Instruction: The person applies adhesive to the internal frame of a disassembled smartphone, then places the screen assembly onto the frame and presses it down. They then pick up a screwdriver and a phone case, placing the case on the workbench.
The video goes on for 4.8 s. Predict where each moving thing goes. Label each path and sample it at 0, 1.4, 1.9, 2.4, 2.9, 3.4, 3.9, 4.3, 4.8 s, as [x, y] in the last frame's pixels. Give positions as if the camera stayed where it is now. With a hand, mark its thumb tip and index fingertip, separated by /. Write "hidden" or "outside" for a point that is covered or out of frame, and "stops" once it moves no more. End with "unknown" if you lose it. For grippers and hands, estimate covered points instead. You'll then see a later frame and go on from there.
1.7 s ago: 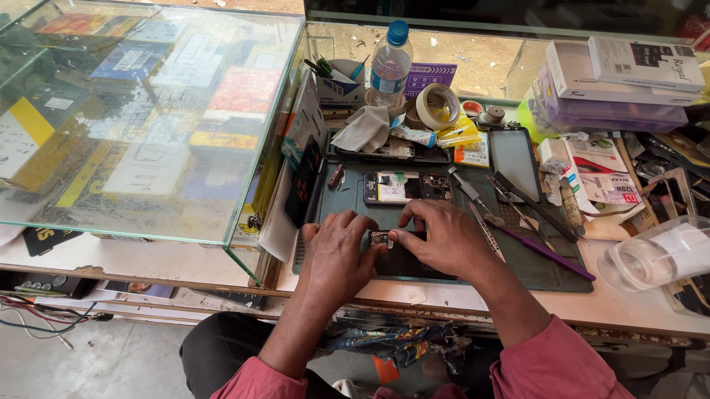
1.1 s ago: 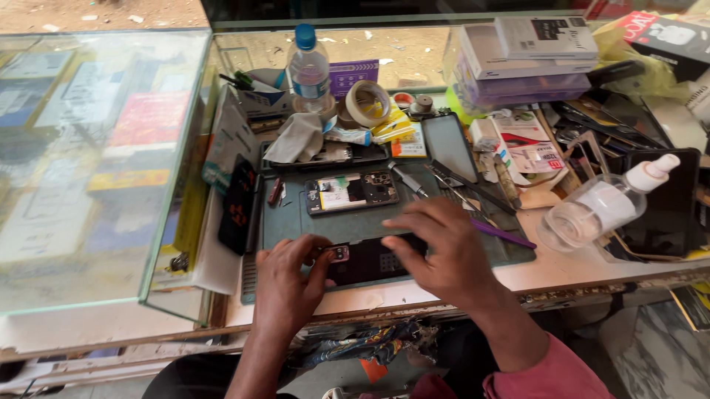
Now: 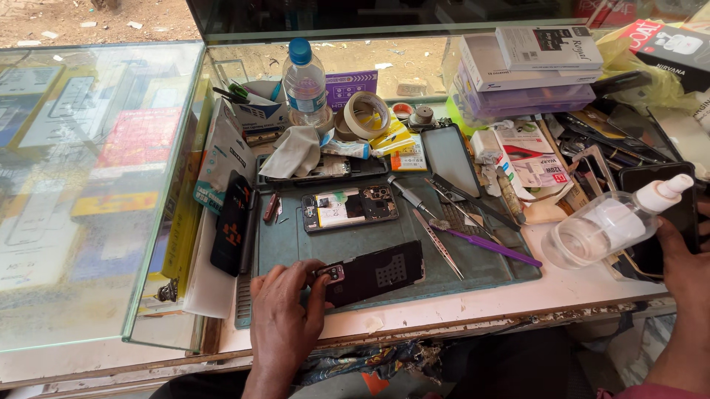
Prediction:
black phone back cover: [372, 275] [371, 325] [333, 343] [455, 256] [464, 245] [467, 246] [471, 251] [472, 245] [453, 244]
opened smartphone with exposed battery: [349, 207] [349, 207] [349, 207] [350, 205] [351, 204] [353, 215] [359, 228] [364, 239] [359, 296]
left hand: [324, 279]/[319, 268] [324, 274]/[324, 265] [331, 273]/[323, 253] [329, 238]/[311, 184] [332, 235]/[328, 181] [351, 194]/[330, 195] [351, 221]/[342, 219] [344, 237]/[345, 237] [338, 306]/[350, 265]
right hand: [659, 224]/[690, 220] [370, 278]/[359, 241] [362, 276]/[365, 263] [476, 214]/[478, 207] [483, 212]/[484, 209] [479, 216]/[479, 212] [476, 214]/[476, 208] [488, 210]/[488, 207] [481, 213]/[480, 206]

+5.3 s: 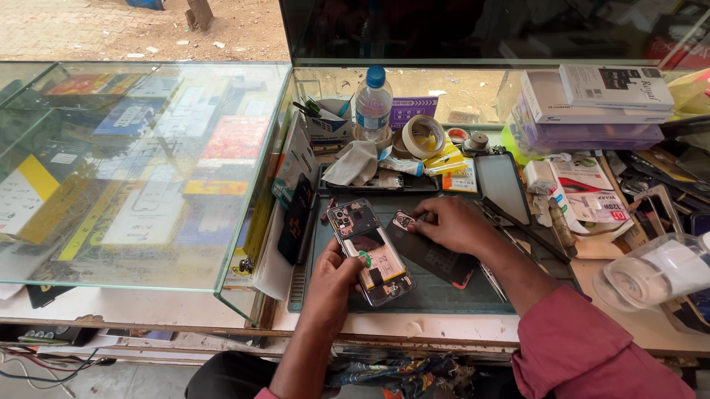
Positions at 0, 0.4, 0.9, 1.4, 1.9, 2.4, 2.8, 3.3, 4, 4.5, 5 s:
black phone back cover: [433, 248] [427, 224] stops
opened smartphone with exposed battery: [371, 252] [373, 258] [375, 262] [392, 269] stops
blue and white glue tube: [402, 165] [398, 167] [423, 151] [430, 196] [418, 240] [409, 237] [405, 245] [367, 252] [403, 204] [439, 208] [419, 223]
small white glue cap: hidden [429, 172] [458, 159] [466, 181] [448, 203] [427, 229] [423, 237] [424, 256] hidden hidden [412, 257]
left hand: [363, 257]/[362, 236] [367, 265]/[363, 244] [373, 263]/[361, 263] [388, 280]/[366, 291] [422, 278]/[396, 225] [393, 251]/[394, 237] [391, 255]/[391, 247] [352, 259]/[363, 247] [400, 225]/[381, 195] [424, 231]/[419, 202] [407, 332]/[364, 256]
right hand: [411, 227]/[417, 217] [426, 177]/[431, 167] [452, 166]/[457, 158] [465, 185]/[460, 179] [434, 223]/[431, 226] [431, 232]/[427, 228] [425, 238]/[417, 229] [425, 266]/[419, 253] [414, 257]/[409, 233] [441, 224]/[439, 203] [415, 229]/[412, 202]

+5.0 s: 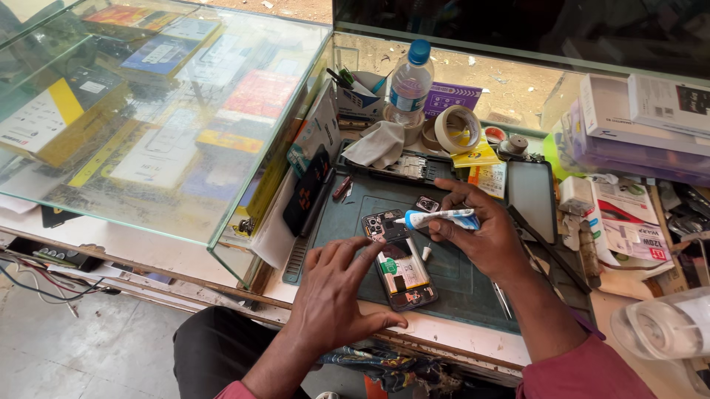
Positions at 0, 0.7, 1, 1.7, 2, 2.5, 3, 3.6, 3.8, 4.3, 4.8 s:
blue and white glue tube: [442, 219] [400, 200] [395, 203] [403, 195] [420, 182] [402, 198] [397, 217] [396, 215] [398, 214] [404, 207] [411, 198]
left hand: [405, 327]/[376, 241] [408, 323]/[370, 232] [411, 316]/[355, 221] [400, 328]/[363, 203] [407, 314]/[360, 190] [367, 232]/[321, 200] [357, 246]/[363, 224] stops
right hand: [435, 224]/[438, 196] [387, 206]/[394, 197] [382, 208]/[390, 201] [391, 200]/[403, 198] [412, 184]/[412, 181] [399, 200]/[395, 196] [387, 226]/[387, 217] [385, 224]/[386, 216] [388, 222]/[389, 214] [393, 214]/[397, 208] [402, 203]/[407, 199]

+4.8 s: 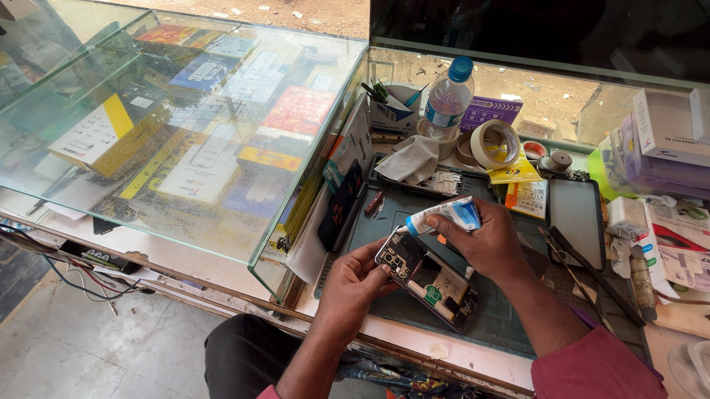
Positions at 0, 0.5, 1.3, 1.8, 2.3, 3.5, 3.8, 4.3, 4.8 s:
opened smartphone with exposed battery: [427, 279] [425, 278] [426, 279] [426, 280] [424, 281] [424, 280] [425, 280] [414, 290] [413, 293]
blue and white glue tube: [443, 217] [446, 214] [465, 239] [479, 253] [492, 262] [527, 296] [528, 298] [519, 305] [517, 318]
left hand: [389, 265]/[394, 241] [386, 264]/[393, 241] [387, 267]/[391, 240] [386, 269]/[390, 242] [386, 267]/[390, 241] [387, 268]/[392, 241] [387, 272]/[390, 243] [382, 292]/[378, 236] [399, 315]/[379, 242]
right hand: [433, 222]/[438, 218] [436, 219]/[442, 215] [455, 243]/[464, 235] [469, 257]/[480, 250] [483, 267]/[490, 258] [517, 297]/[529, 288] [519, 301]/[532, 292] [510, 306]/[521, 295] [509, 318]/[518, 309]

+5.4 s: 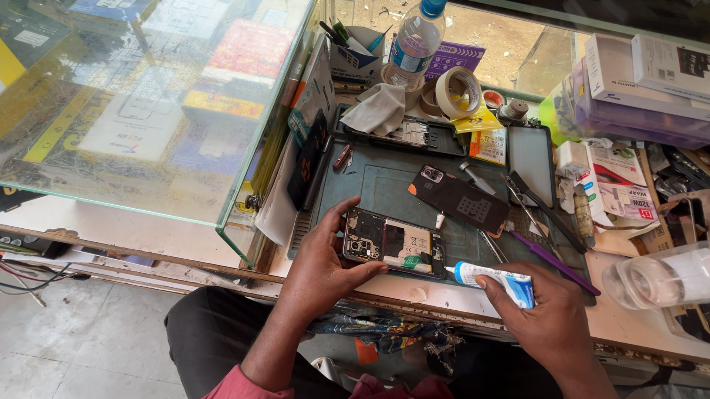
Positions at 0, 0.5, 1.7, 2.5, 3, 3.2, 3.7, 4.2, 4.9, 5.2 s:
opened smartphone with exposed battery: [394, 244] [393, 244] [390, 246] [390, 241] [389, 238] [389, 236] [387, 247] [383, 238] [409, 242] [409, 245]
blue and white glue tube: [493, 283] [493, 289] [461, 275] [421, 265] [402, 261] [400, 254] [399, 230] [392, 211] [491, 235] [486, 246]
right hand: [484, 283]/[490, 272] [483, 289]/[487, 282] [449, 279]/[449, 272] [409, 270]/[412, 260] [390, 265]/[395, 253] [388, 257]/[394, 244] [388, 232]/[393, 224] [381, 211]/[392, 202] [479, 233]/[481, 228] [473, 244]/[474, 239]

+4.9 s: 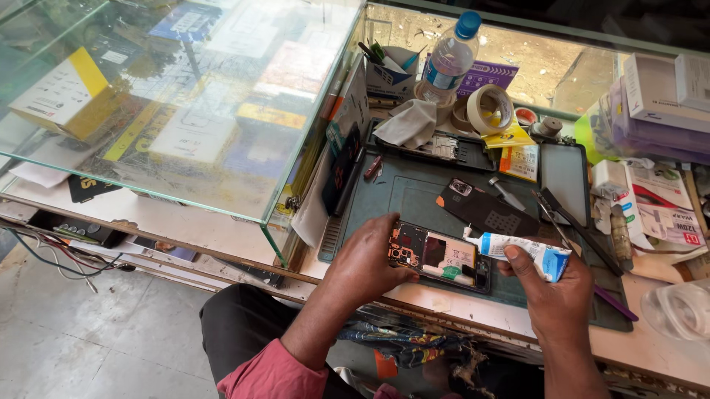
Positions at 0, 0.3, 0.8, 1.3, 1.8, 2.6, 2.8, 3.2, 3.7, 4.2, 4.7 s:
blue and white glue tube: [524, 254] [518, 265] [522, 272] [509, 285] [507, 285] [506, 285] [506, 284] [508, 286] [509, 289] [504, 290] [503, 290]
left hand: [417, 279]/[395, 209] [413, 281]/[391, 213] [442, 293]/[445, 268] [439, 292]/[442, 276] stops
right hand: [512, 252]/[513, 247] [504, 262]/[505, 257] [512, 269]/[514, 260] [498, 285]/[502, 277] [496, 284]/[501, 276] [495, 284]/[501, 278] [495, 284]/[501, 277] [496, 284]/[502, 279] [495, 285]/[502, 280] [493, 285]/[499, 280] [490, 285]/[496, 278]

